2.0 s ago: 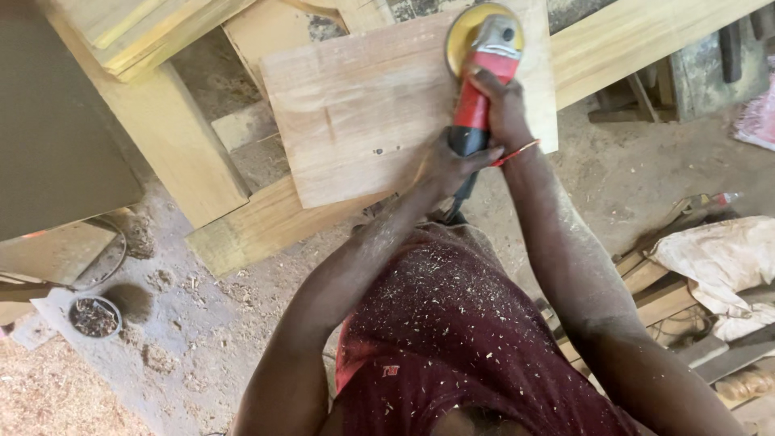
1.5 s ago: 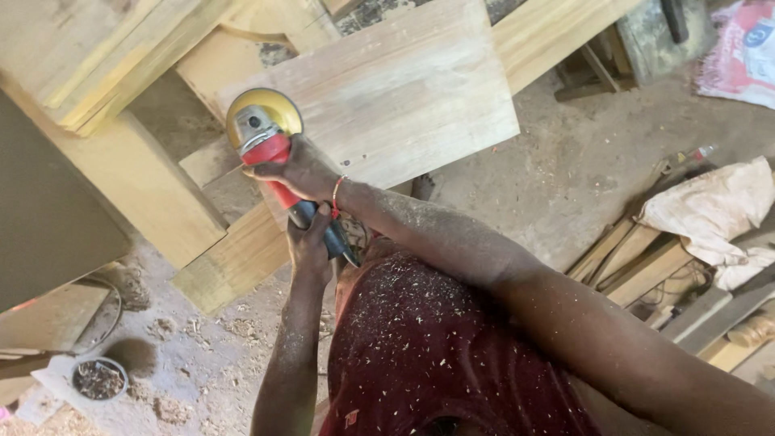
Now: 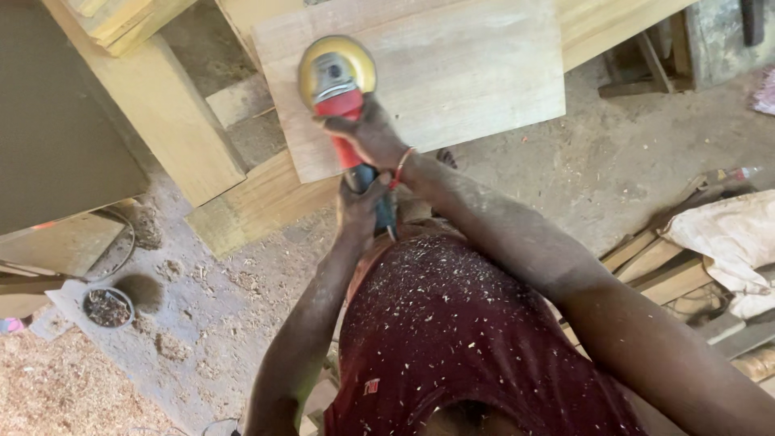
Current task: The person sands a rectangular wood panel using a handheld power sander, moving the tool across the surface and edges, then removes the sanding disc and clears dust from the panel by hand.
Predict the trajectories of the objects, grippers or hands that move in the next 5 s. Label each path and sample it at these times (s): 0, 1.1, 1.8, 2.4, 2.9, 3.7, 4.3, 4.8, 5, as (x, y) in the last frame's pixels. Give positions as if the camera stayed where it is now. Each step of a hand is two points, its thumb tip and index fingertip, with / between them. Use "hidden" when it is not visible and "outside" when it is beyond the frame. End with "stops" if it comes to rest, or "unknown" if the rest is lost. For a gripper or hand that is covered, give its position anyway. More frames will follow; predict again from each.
red and black power sander with yellow disc: (346, 121) (581, 94) (380, 137) (456, 133) (562, 111) (328, 178) (462, 140) (563, 109) (552, 103)
left hand: (395, 175)/(380, 167) (582, 160)/(550, 147) (425, 198)/(406, 185) (483, 200)/(464, 186) (572, 178)/(543, 161) (377, 216)/(360, 204) (495, 203)/(473, 188) (577, 177)/(544, 154) (569, 170)/(535, 150)
right hand: (325, 124)/(344, 92) (582, 73)/(572, 78) (359, 143)/(374, 113) (433, 136)/(453, 113) (557, 100)/(550, 101) (305, 186)/(325, 161) (444, 142)/(450, 129) (557, 98)/(550, 99) (548, 92)/(540, 94)

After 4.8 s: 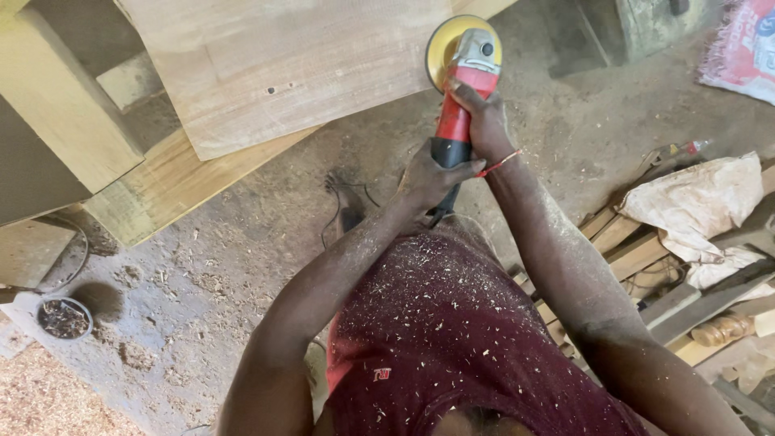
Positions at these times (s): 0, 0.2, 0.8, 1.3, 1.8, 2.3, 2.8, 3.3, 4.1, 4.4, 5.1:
red and black power sander with yellow disc: (463, 97) (452, 91) (406, 102) (407, 103) (413, 84) (413, 67) outside (398, 42) (299, 143) (251, 137) (275, 8)
left hand: (481, 165)/(455, 142) (474, 158)/(446, 139) (429, 168)/(408, 155) (429, 170)/(409, 152) (437, 150)/(413, 139) (440, 129)/(418, 125) (452, 48)/(438, 56) (433, 96)/(413, 98) (348, 188)/(334, 182) (304, 173)/(297, 169) (330, 54)/(326, 65)
right hand: (451, 86)/(449, 87) (443, 80)/(440, 83) (389, 96)/(397, 93) (390, 98)/(398, 93) (398, 77)/(403, 74) (402, 53)/(406, 53) outside (381, 24)/(386, 31) (278, 148)/(284, 131) (232, 146)/(234, 138) outside

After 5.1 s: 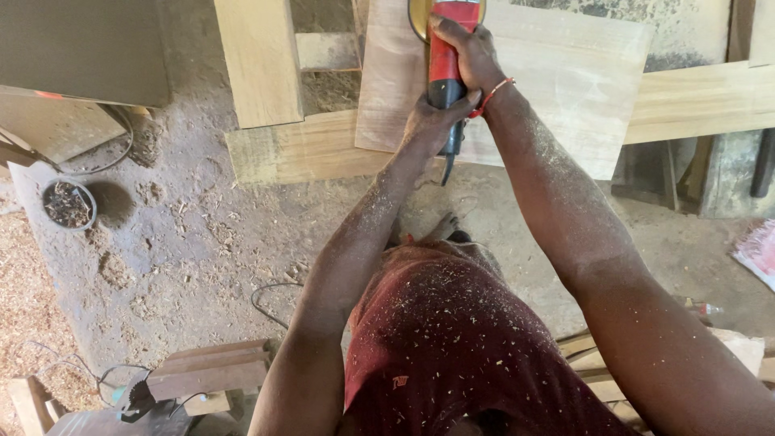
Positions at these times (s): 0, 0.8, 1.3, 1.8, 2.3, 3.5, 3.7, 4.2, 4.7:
red and black power sander with yellow disc: (448, 44) (398, 82) (398, 72) (393, 57) (376, 96) (448, 58) (479, 74) (461, 81) (565, 91)
left hand: (478, 98)/(457, 104) (431, 135)/(417, 133) (432, 124)/(419, 125) (431, 107)/(414, 111) (420, 143)/(400, 141) (485, 114)/(466, 113) (505, 139)/(477, 132) (487, 137)/(473, 134) (578, 148)/(552, 145)
right hand: (435, 25)/(433, 30) (380, 81)/(381, 71) (384, 67)/(380, 61) (378, 47)/(379, 45) (358, 89)/(366, 79) (434, 49)/(435, 43) (465, 65)/(464, 62) (449, 71)/(453, 68) (561, 71)/(549, 80)

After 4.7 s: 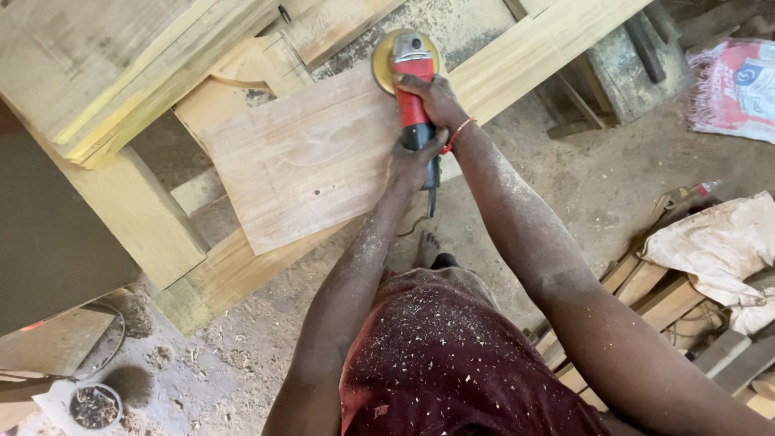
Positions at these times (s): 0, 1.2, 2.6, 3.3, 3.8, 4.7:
red and black power sander with yellow disc: (413, 92) (266, 220) (343, 186) (400, 122) (429, 87) (307, 122)
left hand: (445, 134)/(431, 138) (309, 250)/(304, 244) (378, 235)/(363, 226) (430, 175)/(409, 168) (460, 137)/(441, 135) (349, 163)/(341, 164)
right hand: (398, 80)/(401, 87) (242, 225)/(258, 206) (324, 189)/(335, 171) (390, 115)/(391, 114) (423, 73)/(425, 82) (294, 118)/(296, 119)

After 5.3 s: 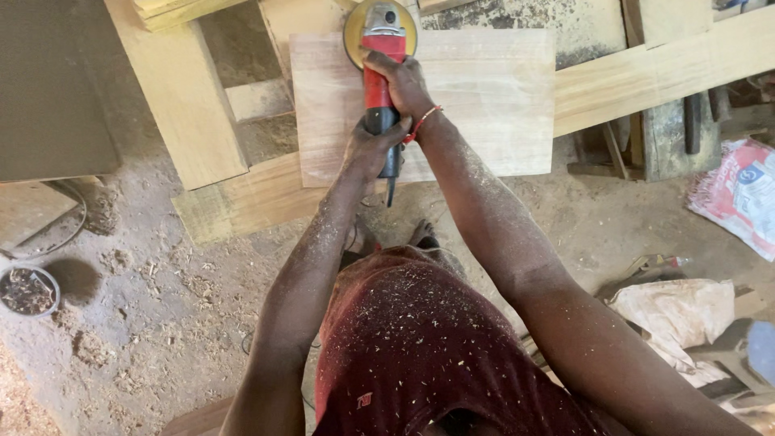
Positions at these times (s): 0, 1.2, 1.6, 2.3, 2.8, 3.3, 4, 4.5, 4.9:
red and black power sander with yellow disc: (381, 68) (416, 167) (372, 157) (368, 141) (376, 133) (363, 153) (359, 154) (344, 168) (345, 182)
left hand: (410, 121)/(395, 124) (440, 223)/(429, 196) (410, 206)/(395, 182) (397, 233)/(361, 180) (383, 224)/(359, 185) (375, 251)/(350, 200) (371, 213)/(399, 184) (372, 227)/(395, 186) (385, 236)/(390, 196)
right hand: (368, 58)/(364, 59) (413, 149)/(407, 148) (361, 151)/(359, 145) (358, 141)/(350, 124) (371, 120)/(360, 94) (357, 143)/(345, 113) (349, 165)/(325, 137) (346, 188)/(318, 172) (339, 210)/(301, 171)

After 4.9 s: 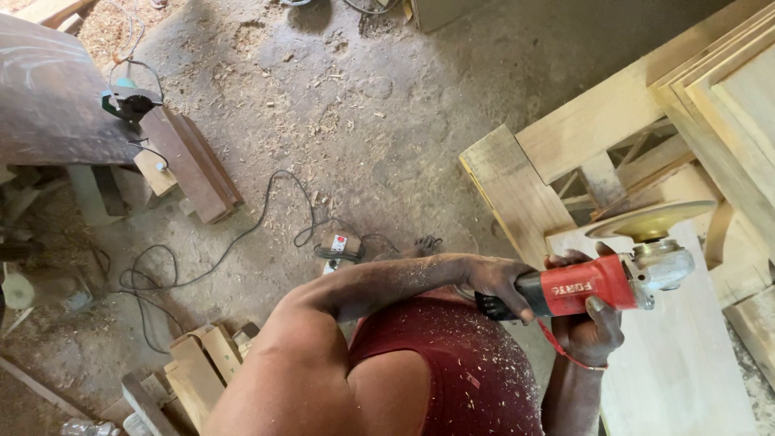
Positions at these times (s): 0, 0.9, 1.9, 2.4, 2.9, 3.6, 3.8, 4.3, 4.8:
red and black power sander with yellow disc: (589, 283) (593, 280) (544, 225) (557, 182) (553, 183) (538, 163) (548, 166) (554, 170) (554, 170)
rectangular pale wood panel: (658, 329) (658, 329) (658, 329) (658, 329) (658, 329) (658, 329) (658, 329) outside (704, 433)
left hand: (528, 319)/(544, 306) (537, 327)/(543, 298) (510, 272)/(508, 248) (524, 232)/(518, 194) (517, 231)/(518, 182) (498, 208)/(502, 165) (503, 207)/(520, 164) (547, 261)/(569, 224) (543, 260)/(560, 220)
right hand: (593, 298)/(599, 245) (586, 288)/(599, 255) (577, 285)/(576, 281) (588, 372)/(595, 377) (563, 389)/(598, 408) (575, 426)/outside (574, 426)/outside (566, 418)/outside (563, 426)/outside

